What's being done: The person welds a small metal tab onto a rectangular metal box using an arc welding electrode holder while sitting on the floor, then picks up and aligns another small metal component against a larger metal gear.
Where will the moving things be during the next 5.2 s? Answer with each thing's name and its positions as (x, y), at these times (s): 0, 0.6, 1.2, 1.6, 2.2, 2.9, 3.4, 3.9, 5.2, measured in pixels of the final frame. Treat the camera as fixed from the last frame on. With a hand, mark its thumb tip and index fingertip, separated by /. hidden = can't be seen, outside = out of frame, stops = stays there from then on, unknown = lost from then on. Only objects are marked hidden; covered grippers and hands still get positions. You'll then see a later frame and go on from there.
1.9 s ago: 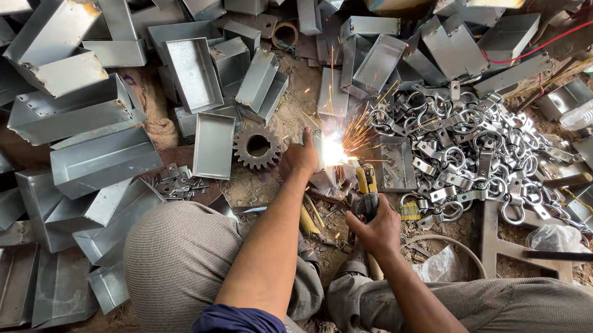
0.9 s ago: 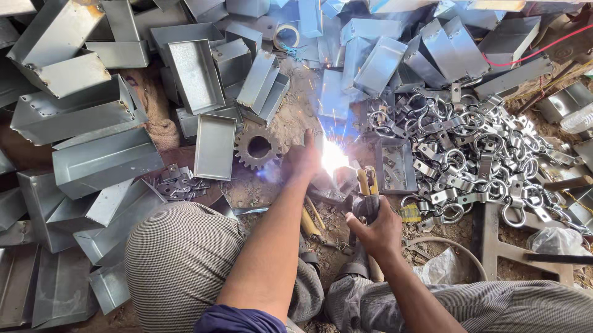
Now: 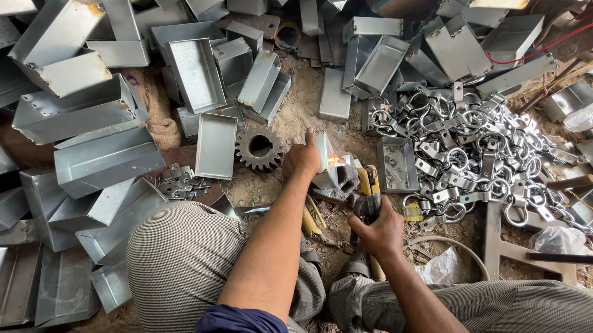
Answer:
rectangular sheet-metal box with welded tab: (324, 160) (324, 162) (323, 163) (321, 163) (304, 184) (296, 188) stops
yellow and black welding electrode holder: (369, 198) (368, 199) (388, 193) (389, 194) (380, 193) (346, 192) stops
left hand: (311, 129)/(311, 158) (313, 129)/(307, 156) (310, 130)/(306, 157) (302, 132)/(304, 158) (263, 170)/(276, 182) (266, 178)/(272, 197) stops
right hand: (352, 216)/(369, 209) (350, 216)/(368, 208) (363, 206)/(378, 204) (364, 204)/(378, 203) (358, 201)/(364, 200) (328, 206)/(332, 207) (326, 208)/(331, 207) (326, 209)/(330, 209) (331, 208)/(335, 209)

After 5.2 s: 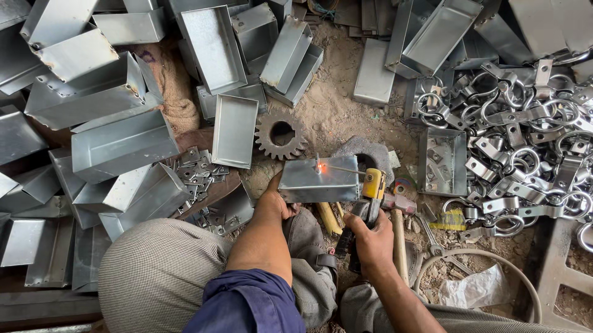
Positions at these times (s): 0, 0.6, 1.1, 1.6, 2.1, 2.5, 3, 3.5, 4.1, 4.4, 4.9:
rectangular sheet-metal box with welded tab: (319, 179) (318, 178) (318, 179) (317, 180) (317, 180) (317, 179) (339, 175) (363, 159) (351, 164) stops
yellow and black welding electrode holder: (370, 201) (365, 199) (381, 197) (375, 197) (374, 197) (374, 196) (408, 187) (457, 193) (414, 198) (396, 203) (392, 203)
left hand: (286, 167)/(292, 186) (280, 168)/(289, 183) (284, 167)/(291, 186) (286, 166)/(292, 187) (287, 166)/(293, 187) (285, 166)/(293, 186) (298, 150)/(320, 160) (326, 130)/(332, 144) (370, 177)/(359, 175) (416, 240)/(389, 225) (409, 238)/(385, 228)
right hand: (349, 216)/(354, 216) (345, 216)/(351, 210) (354, 215)/(365, 212) (351, 214)/(358, 212) (350, 212)/(358, 210) (349, 210)/(357, 208) (377, 199)/(391, 199) (421, 199)/(434, 202) (380, 206)/(399, 207) (377, 214)/(389, 214) (376, 215)/(389, 212)

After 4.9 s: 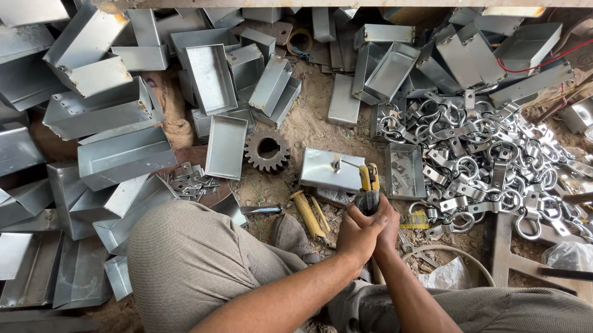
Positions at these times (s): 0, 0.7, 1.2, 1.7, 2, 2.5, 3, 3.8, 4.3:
yellow and black welding electrode holder: (369, 193) (370, 193) (370, 193) (368, 192) (369, 194) (373, 191) (383, 187) (460, 169) (457, 175)
left hand: (385, 216)/(365, 215) (382, 218)/(361, 215) (384, 216)/(364, 214) (383, 218)/(358, 214) (385, 216)/(356, 214) (386, 216)/(360, 213) (393, 216)/(372, 206) (431, 258)/(417, 238) (434, 260)/(428, 253)
right hand: (357, 206)/(366, 204) (354, 207)/(366, 205) (354, 206)/(370, 204) (352, 206)/(367, 204) (352, 208)/(363, 204) (362, 203)/(370, 203) (362, 198)/(380, 199) (430, 190)/(452, 190) (426, 192)/(448, 190)

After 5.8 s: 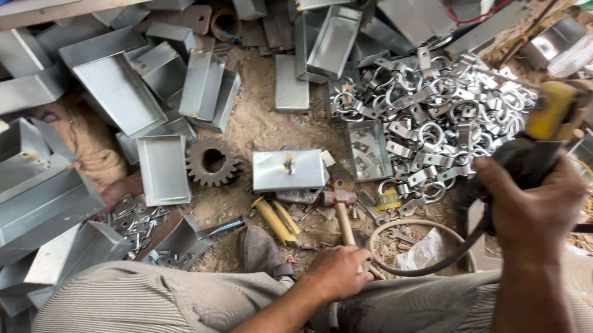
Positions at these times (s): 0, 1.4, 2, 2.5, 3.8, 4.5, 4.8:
yellow and black welding electrode holder: (539, 146) (501, 151) (495, 149) (496, 148) (386, 151) (362, 155) (351, 161)
small flat metal tab with hole: hidden hidden hidden hidden (275, 199) (275, 185) (276, 187)
left hand: (370, 280)/(366, 264) (363, 155)/(362, 159) (361, 153)/(366, 150) (364, 152)/(365, 153) (276, 192)/(271, 196) (275, 191)/(274, 191) (275, 194)/(276, 194)
right hand: (477, 164)/(501, 164) (460, 165)/(479, 169) (455, 163)/(473, 167) (456, 164)/(475, 168) (360, 178)/(384, 170) (337, 187)/(358, 178) (325, 192)/(344, 183)

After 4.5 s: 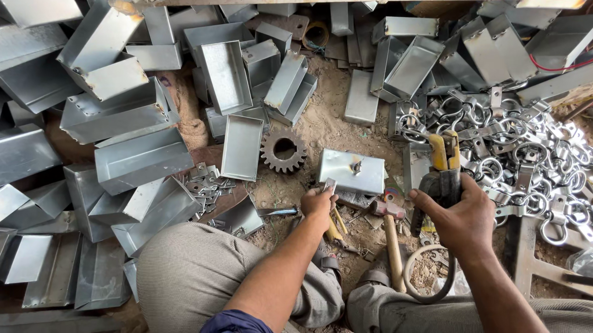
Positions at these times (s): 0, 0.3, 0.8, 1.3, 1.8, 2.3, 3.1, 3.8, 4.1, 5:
yellow and black welding electrode holder: (444, 173) (434, 176) (371, 198) (365, 202) (363, 206) (362, 202) (360, 202) (363, 201) (361, 201) (378, 199)
right hand: (413, 196)/(433, 193) (402, 198)/(419, 195) (351, 210)/(365, 214) (345, 216)/(364, 219) (343, 217)/(359, 217) (344, 215)/(360, 216) (342, 216)/(359, 220) (344, 214)/(360, 212) (343, 216)/(361, 218) (364, 204)/(364, 204)

